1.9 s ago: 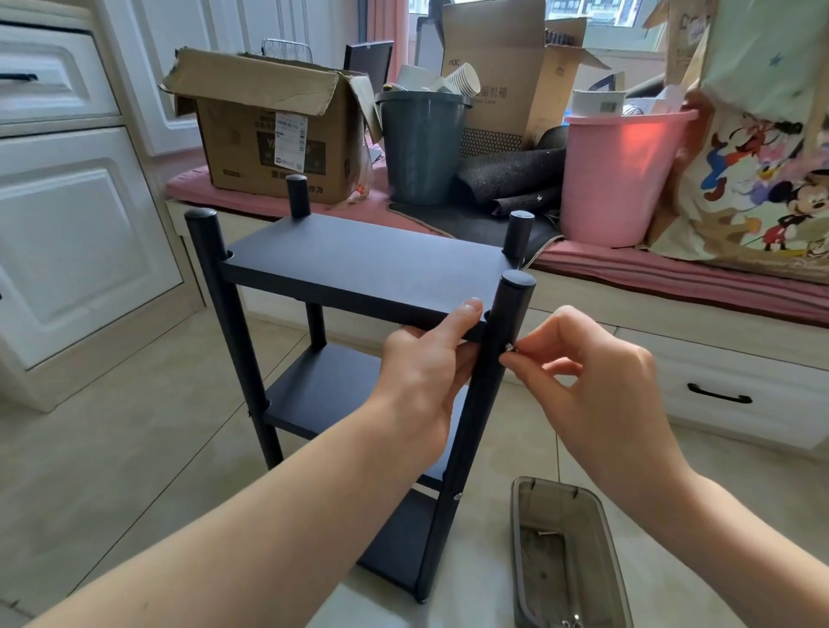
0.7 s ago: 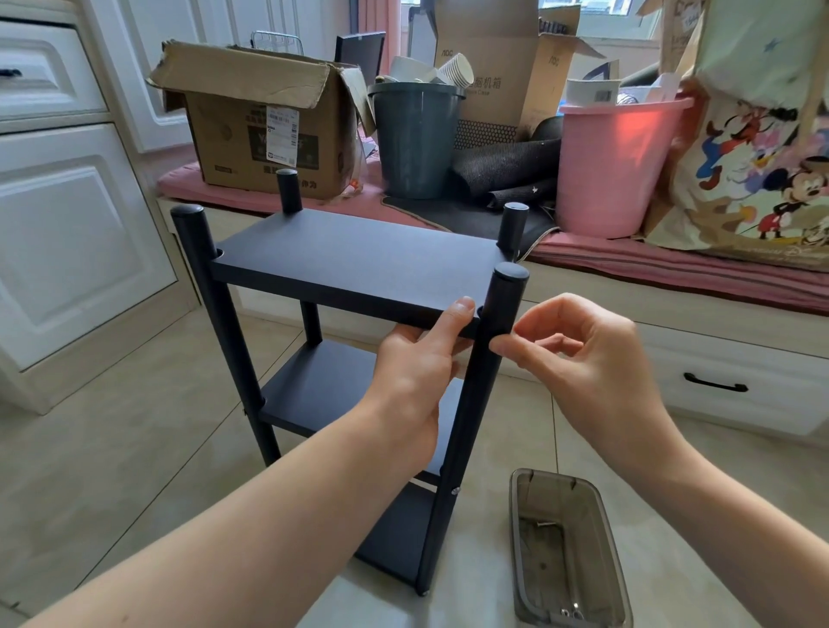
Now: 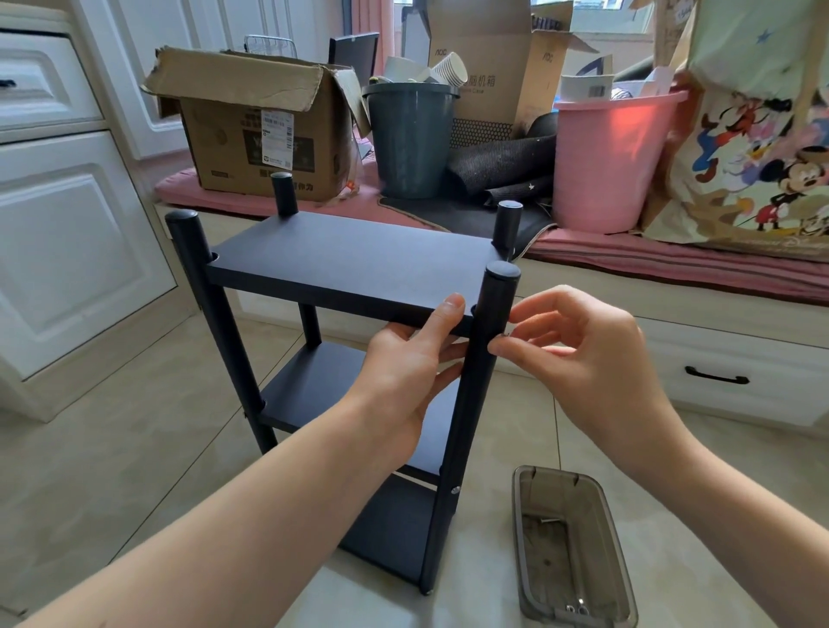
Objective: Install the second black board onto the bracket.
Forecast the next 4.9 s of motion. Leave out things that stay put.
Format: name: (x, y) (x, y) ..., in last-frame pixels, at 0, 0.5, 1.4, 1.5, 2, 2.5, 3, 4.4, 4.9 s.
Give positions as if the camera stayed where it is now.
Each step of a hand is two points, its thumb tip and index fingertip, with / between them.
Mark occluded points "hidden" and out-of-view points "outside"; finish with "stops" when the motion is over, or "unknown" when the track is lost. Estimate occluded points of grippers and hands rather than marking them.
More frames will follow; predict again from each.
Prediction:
black three-tier shelf rack: (339, 382) (342, 384) (419, 389) (422, 390) (440, 392) (472, 389) (509, 377) (514, 379) (501, 389)
silver bolt: (496, 339) (495, 340) (470, 338) (469, 336) hidden hidden hidden hidden hidden
left hand: (456, 297)/(470, 316) (456, 300)/(467, 315) (436, 290)/(398, 292) (452, 302)/(395, 237) (479, 344)/(496, 290) (502, 331)/(497, 279) (542, 308)/(528, 272) (545, 310)/(550, 281) (546, 313)/(549, 283)
right hand: (486, 345)/(508, 322) (492, 340)/(504, 319) (469, 344)/(491, 271) (470, 343)/(492, 273) (490, 343)/(497, 280) (562, 413)/(550, 395) (567, 566)/(561, 560) (524, 560)/(522, 557) (556, 443)/(547, 446)

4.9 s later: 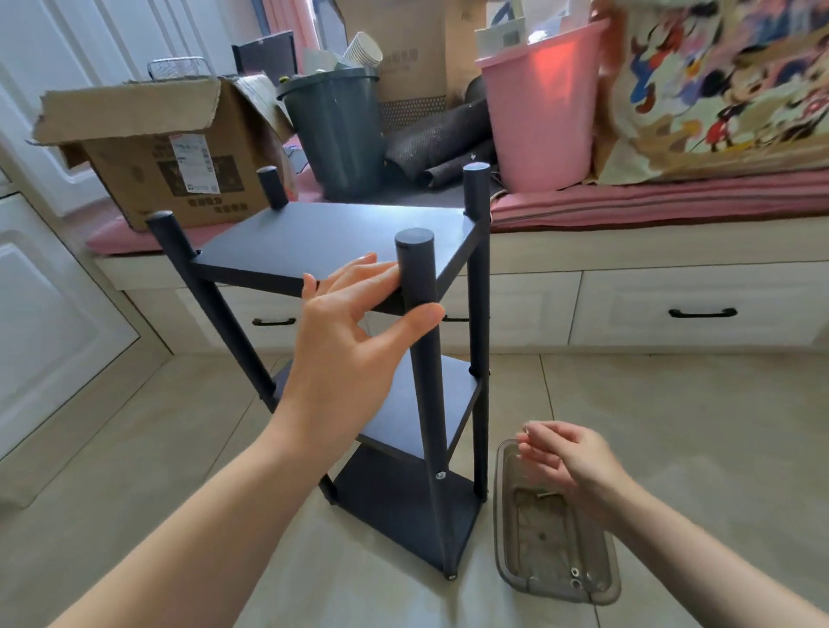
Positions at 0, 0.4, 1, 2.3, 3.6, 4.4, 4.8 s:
black three-tier shelf rack: (402, 404) (371, 419) (250, 399) (22, 473) (150, 507) (145, 508) (153, 508)
small silver nut: (525, 429) (466, 284) (305, 212) hidden hidden hidden hidden
left hand: (439, 303)/(435, 267) (429, 306)/(423, 257) (238, 263)/(246, 228) outside outside outside outside/(20, 562)
right hand: (527, 428)/(521, 432) (472, 269)/(450, 285) (306, 203)/(289, 225) outside (20, 605)/(19, 617) outside outside

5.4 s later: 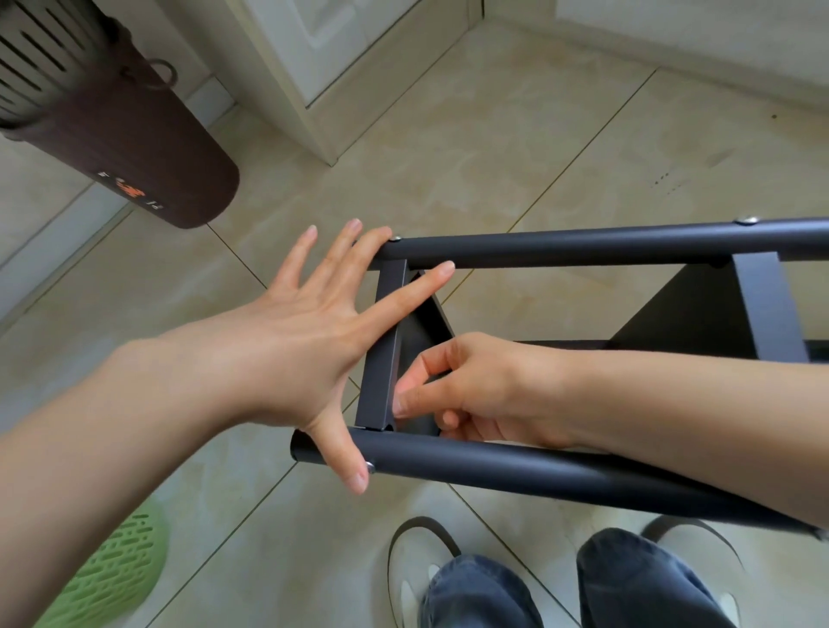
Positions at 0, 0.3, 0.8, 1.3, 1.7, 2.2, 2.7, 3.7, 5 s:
black three-tier shelf rack: (680, 324) (677, 328) (691, 333) (697, 311) (698, 309) (692, 305) (684, 308) (681, 312) (675, 305)
left hand: (365, 509)/(439, 257) (365, 503)/(439, 255) (367, 505)/(460, 288) (367, 502)/(454, 307) (369, 506)/(455, 313) (368, 502)/(450, 316) (368, 502)/(446, 323) (369, 502)/(452, 307) (367, 503)/(446, 314)
right hand: (384, 411)/(397, 410) (386, 410)/(397, 410) (386, 422)/(391, 419) (395, 419)/(396, 428) (390, 426)/(395, 433) (388, 430)/(400, 443) (390, 427)/(396, 438) (393, 423)/(396, 427) (390, 425)/(398, 429)

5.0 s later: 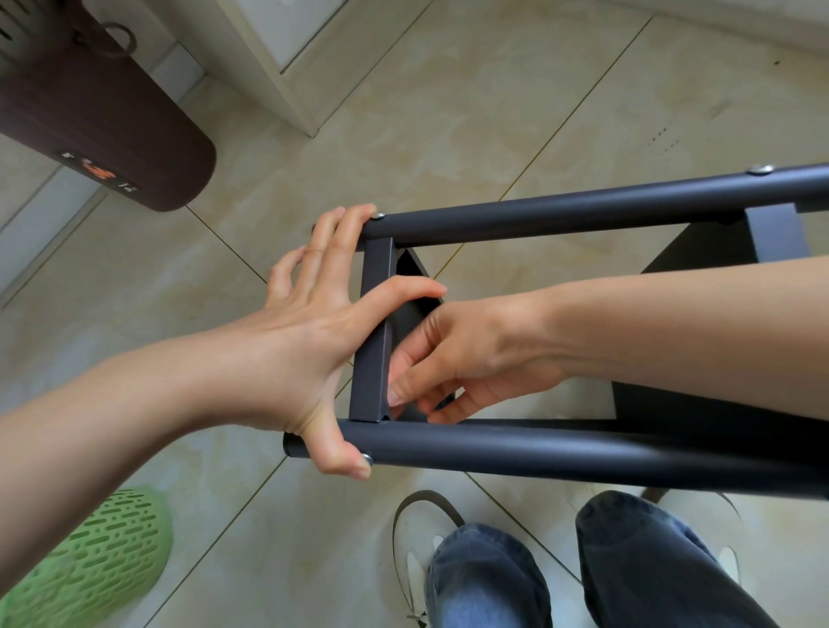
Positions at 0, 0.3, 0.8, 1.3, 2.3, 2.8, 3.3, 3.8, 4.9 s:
black three-tier shelf rack: (686, 259) (688, 258) (692, 271) (689, 266) (692, 264) (697, 263) (698, 263) (688, 265) (738, 296)
left hand: (365, 483)/(440, 283) (366, 483)/(443, 282) (368, 484)/(442, 283) (368, 486)/(436, 259) (365, 486)/(391, 328) (366, 487)/(391, 325) (365, 490)/(388, 327) (368, 484)/(401, 324) (391, 456)/(395, 255)
right hand: (387, 402)/(394, 406) (382, 405)/(396, 413) (388, 409)/(398, 409) (381, 407)/(398, 414) (378, 403)/(389, 415) (382, 400)/(392, 413) (385, 406)/(394, 412) (386, 400)/(391, 413) (421, 401)/(417, 417)

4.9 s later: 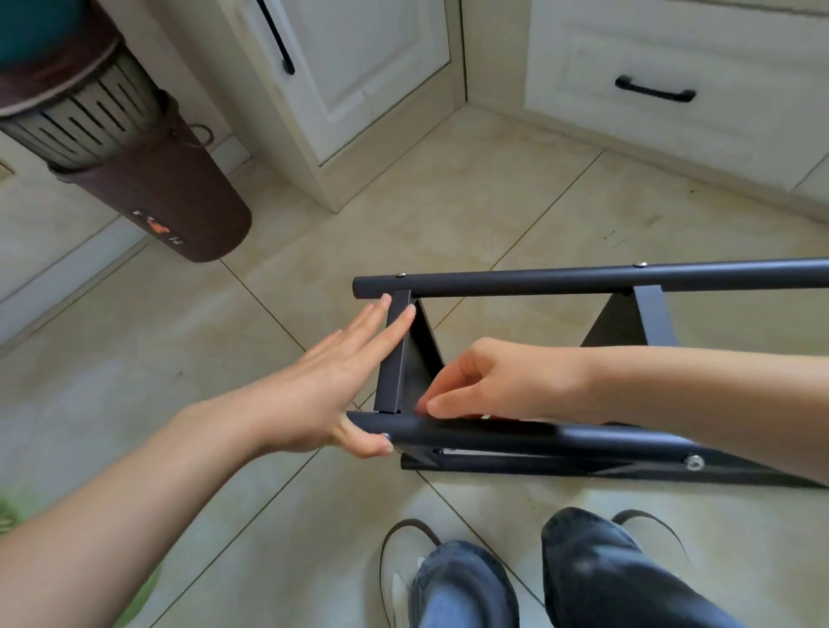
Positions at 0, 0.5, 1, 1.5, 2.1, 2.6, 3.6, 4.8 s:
black three-tier shelf rack: (622, 339) (640, 374) (626, 355) (580, 334) outside hidden hidden hidden
silver bolt: (386, 438) (387, 424) (369, 382) (330, 43) hidden hidden hidden hidden
left hand: (396, 450)/(411, 302) (379, 436)/(369, 433) (363, 391)/(342, 387) (228, 222)/(215, 140) (508, 102)/outside unknown
right hand: (422, 403)/(418, 418) (432, 444)/(456, 432) (419, 394)/(449, 391) (381, 118)/(441, 153) unknown

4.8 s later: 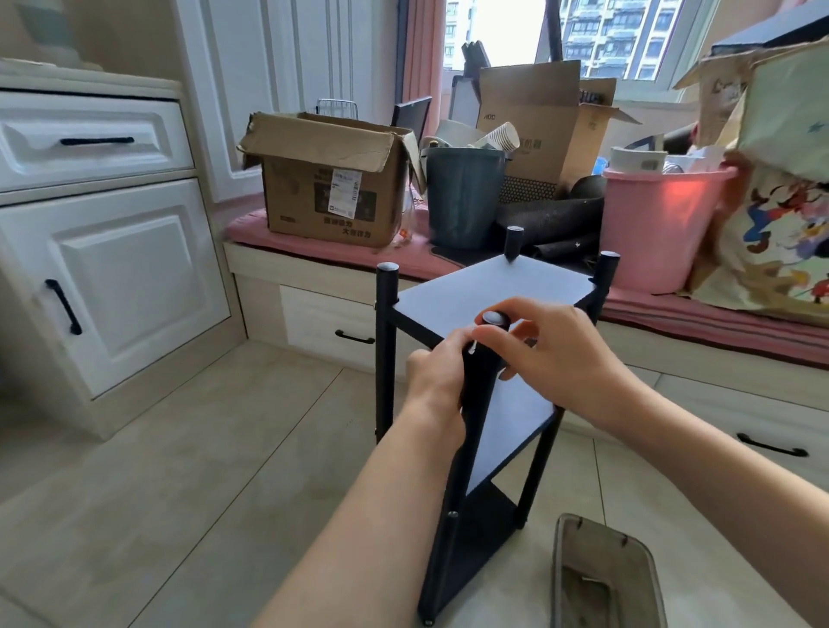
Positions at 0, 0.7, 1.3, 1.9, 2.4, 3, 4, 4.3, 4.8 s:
black three-tier shelf rack: (499, 421) (502, 417) (553, 419) (586, 427) (598, 417) (601, 415) (554, 423) (541, 419) (532, 423)
silver bolt: (592, 580) (592, 580) (592, 580) (592, 580) hidden hidden (705, 361) (669, 382) (654, 401)
left hand: (483, 330)/(485, 349) (516, 332)/(533, 344) (643, 384)/(617, 363) (650, 387)/(621, 367) (643, 394)/(628, 372) (639, 396)/(626, 372) (609, 364)/(604, 360) (590, 362)/(591, 360) (584, 362)/(583, 364)
right hand: (473, 326)/(478, 328) (548, 335)/(546, 308) (667, 354)/(669, 351) (618, 553)/(615, 551) (588, 584)/(584, 577) (586, 585)/(581, 600) (705, 377)/(704, 374) (675, 394)/(678, 390) (661, 420)/(667, 418)

